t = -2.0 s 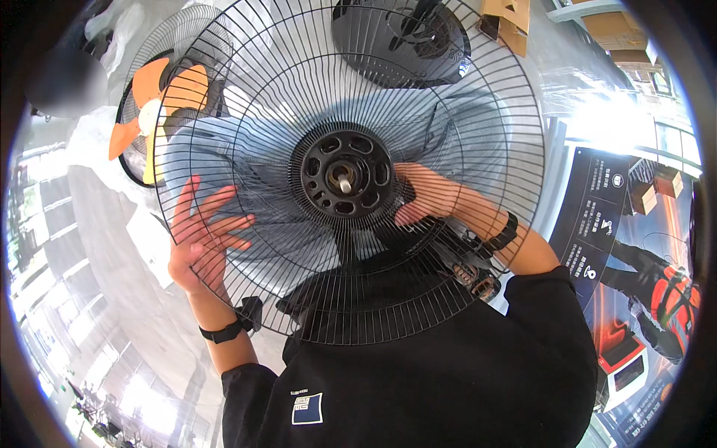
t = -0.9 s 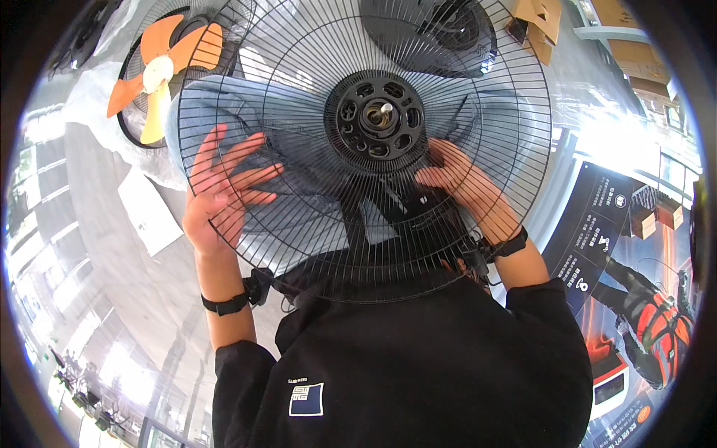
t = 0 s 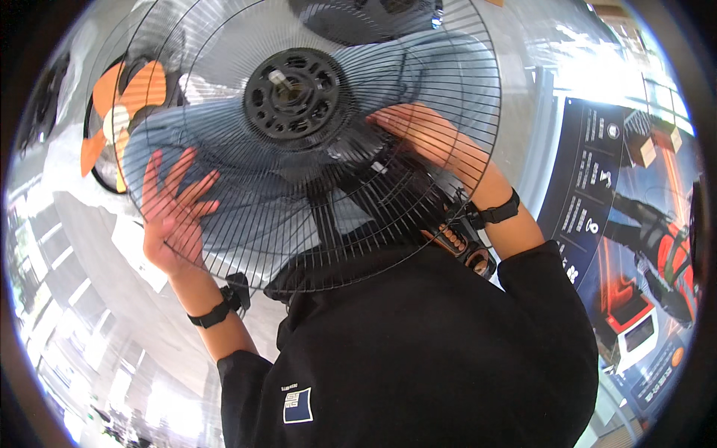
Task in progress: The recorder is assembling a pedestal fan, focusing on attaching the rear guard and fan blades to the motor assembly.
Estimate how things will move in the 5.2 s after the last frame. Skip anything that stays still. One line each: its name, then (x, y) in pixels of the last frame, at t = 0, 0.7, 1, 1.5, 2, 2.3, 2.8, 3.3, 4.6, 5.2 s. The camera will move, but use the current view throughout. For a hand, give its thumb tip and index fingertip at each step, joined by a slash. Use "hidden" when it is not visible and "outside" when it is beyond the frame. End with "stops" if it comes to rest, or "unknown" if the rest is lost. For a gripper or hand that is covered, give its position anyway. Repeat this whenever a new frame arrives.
black wire rear fan guard: (294, 96) (257, 114) (260, 116) (258, 113) (121, 96) (97, 107) (103, 119) (76, 158) (129, 110) (129, 110)
black fan motor assembly with control column: (370, 166) (365, 172) (366, 172) (366, 169) (362, 163) (360, 164) (363, 171) (366, 166) (396, 182) (586, 65)
left hand: (166, 211)/(164, 150) (162, 223)/(151, 162) (164, 221)/(156, 162) (165, 219)/(156, 158) (95, 247)/(87, 162) (99, 245)/(91, 184) (107, 240)/(104, 191) (105, 263)/(97, 216) (384, 223)/(363, 188) (567, 139)/(539, 14)
right hand: (397, 135)/(372, 115) (392, 149)/(373, 127) (395, 150)/(374, 128) (392, 147)/(377, 129) (378, 138)/(371, 133) (364, 132)/(367, 135) (369, 137)/(373, 143) (378, 131)/(382, 139) (412, 155)/(407, 149) (645, 161)/(650, 135)

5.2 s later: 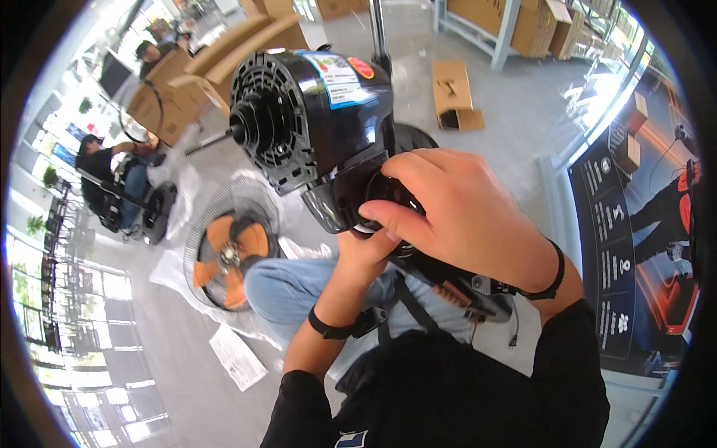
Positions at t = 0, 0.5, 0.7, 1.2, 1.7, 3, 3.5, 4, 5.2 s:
black fan motor assembly with control column: (364, 196) (307, 184) (323, 203) (371, 220) (406, 212) (393, 203) (386, 198) (383, 198) (384, 212)
left hand: (399, 225)/(381, 171) (323, 226)/(325, 145) (338, 244)/(345, 172) (255, 236)/(385, 159) (301, 204)/(416, 149) (302, 195)/(418, 189) (318, 193)/(404, 193) (302, 177)/(402, 171) (292, 183)/(416, 191)
right hand: (381, 211)/(409, 188) (334, 220)/(311, 178) (362, 226)/(336, 209) (480, 72)/(448, 21) (404, 49)/(427, 10) (491, 68)/(466, 58) (491, 60)/(458, 65) (481, 70)/(462, 55) (471, 97)/(448, 44)

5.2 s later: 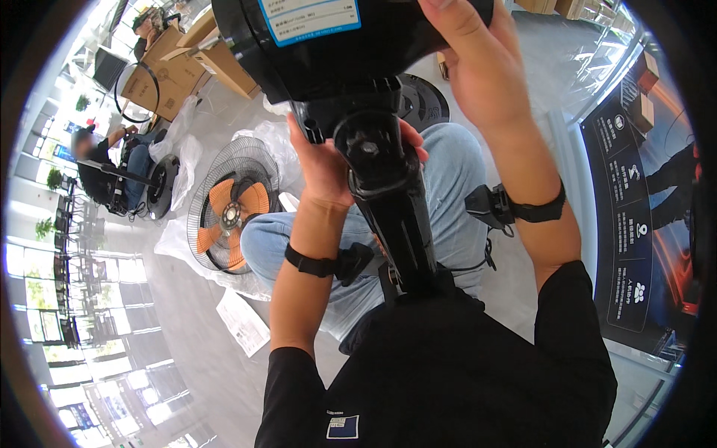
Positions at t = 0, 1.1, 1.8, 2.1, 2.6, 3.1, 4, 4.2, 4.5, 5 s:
black fan motor assembly with control column: (364, 129) (380, 143) (376, 142) (393, 137) (381, 144) (356, 161) (368, 157) (377, 160) (364, 156) (334, 149)
left hand: (271, 118)/(406, 116) (305, 133)/(414, 120) (326, 192)/(400, 133) (413, 229)/(383, 143) (419, 224)/(399, 153) (377, 239)/(365, 165) (409, 232)/(387, 164) (416, 231)/(399, 161) (404, 228)/(388, 164) (384, 232)/(373, 165)
right hand: outside (478, 32)/outside (539, 89)/(480, 32) (535, 76)/(500, 24) (389, 31)/outside (544, 41)/outside (559, 52)/outside (538, 34)/outside (473, 16)/outside outside

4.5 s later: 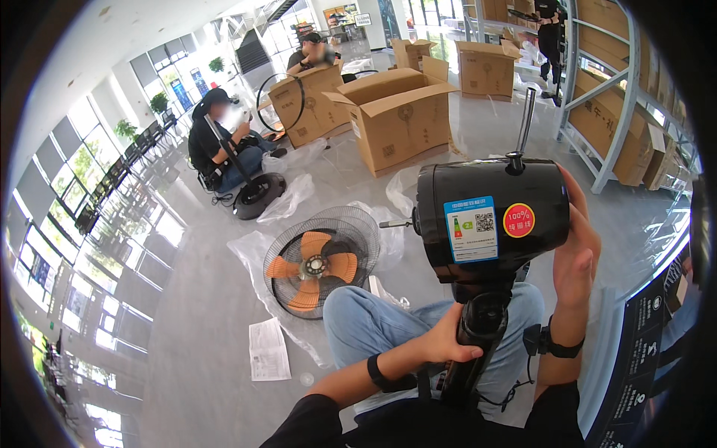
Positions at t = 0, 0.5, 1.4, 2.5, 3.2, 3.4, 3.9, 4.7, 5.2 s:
black fan motor assembly with control column: (487, 293) (476, 282) (458, 276) (489, 268) (507, 264) (512, 265) (501, 271) (501, 269) (511, 277)
left hand: (477, 350)/(484, 301) (466, 348)/(475, 297) (451, 335)/(464, 297) (474, 325)/(476, 277) (448, 220)/(537, 239) (481, 219)/(544, 231) (477, 261)/(526, 230) (475, 274)/(523, 229) (508, 277)/(523, 244)
right hand: (591, 256)/(551, 184) (573, 234)/(545, 174) (564, 218)/(524, 180) (577, 217)/(560, 191) (588, 215)/(585, 169) (588, 224)/(591, 173) (571, 226)/(575, 175) (504, 300)/(512, 271) (521, 290)/(542, 276)

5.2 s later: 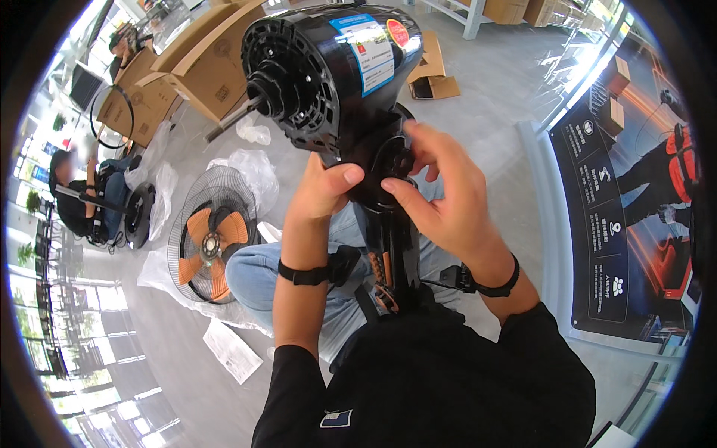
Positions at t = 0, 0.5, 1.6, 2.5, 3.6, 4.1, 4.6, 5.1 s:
black fan motor assembly with control column: (370, 162) (382, 175) (395, 167) (315, 163) (336, 231) (352, 244) (344, 245) (380, 252)
left hand: (358, 167)/(374, 114) (410, 165)/(403, 141) (407, 142)/(397, 117) (288, 170)/(309, 125) (298, 211)/(282, 197) (316, 226)/(296, 215) (327, 240)/(294, 225) (369, 258)/(321, 240)
right hand: (392, 172)/(413, 143) (410, 155)/(416, 140) (407, 114)/(406, 152) (344, 241)/(342, 178) (381, 240)/(367, 253) (385, 258)/(390, 239) (316, 202)/(311, 199) (369, 207)/(356, 204)

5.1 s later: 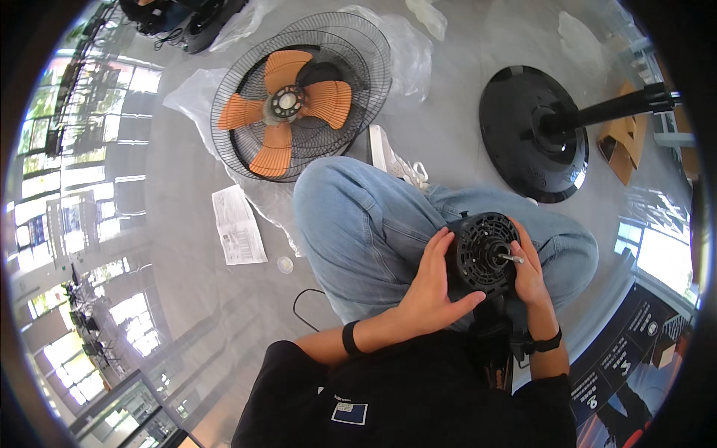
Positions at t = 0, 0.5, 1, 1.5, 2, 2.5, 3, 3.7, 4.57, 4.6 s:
black wire rear fan guard: (289, 100) (289, 100) (290, 98) (251, 58) (469, 230) (484, 258) (480, 251) stops
black fan motor assembly with control column: (487, 293) (482, 297) (485, 309) stops
left hand: (476, 294)/(446, 230) (454, 281)/(430, 229) (258, 159)/(260, 156) (207, 162)/(207, 145) (301, 316)/(296, 251) (336, 323)/(335, 267) (332, 318)/(333, 263) (336, 322)/(332, 267) (339, 322)/(338, 268) (338, 321)/(338, 268)
right hand: (514, 239)/(503, 217) (521, 237)/(507, 212) (549, 217)/(527, 207) (580, 206)/(556, 193) (594, 300)/(612, 254) (573, 315)/(587, 278) (569, 305)/(581, 266) (572, 301)/(576, 270) (586, 296)/(579, 268) (585, 296)/(579, 268)

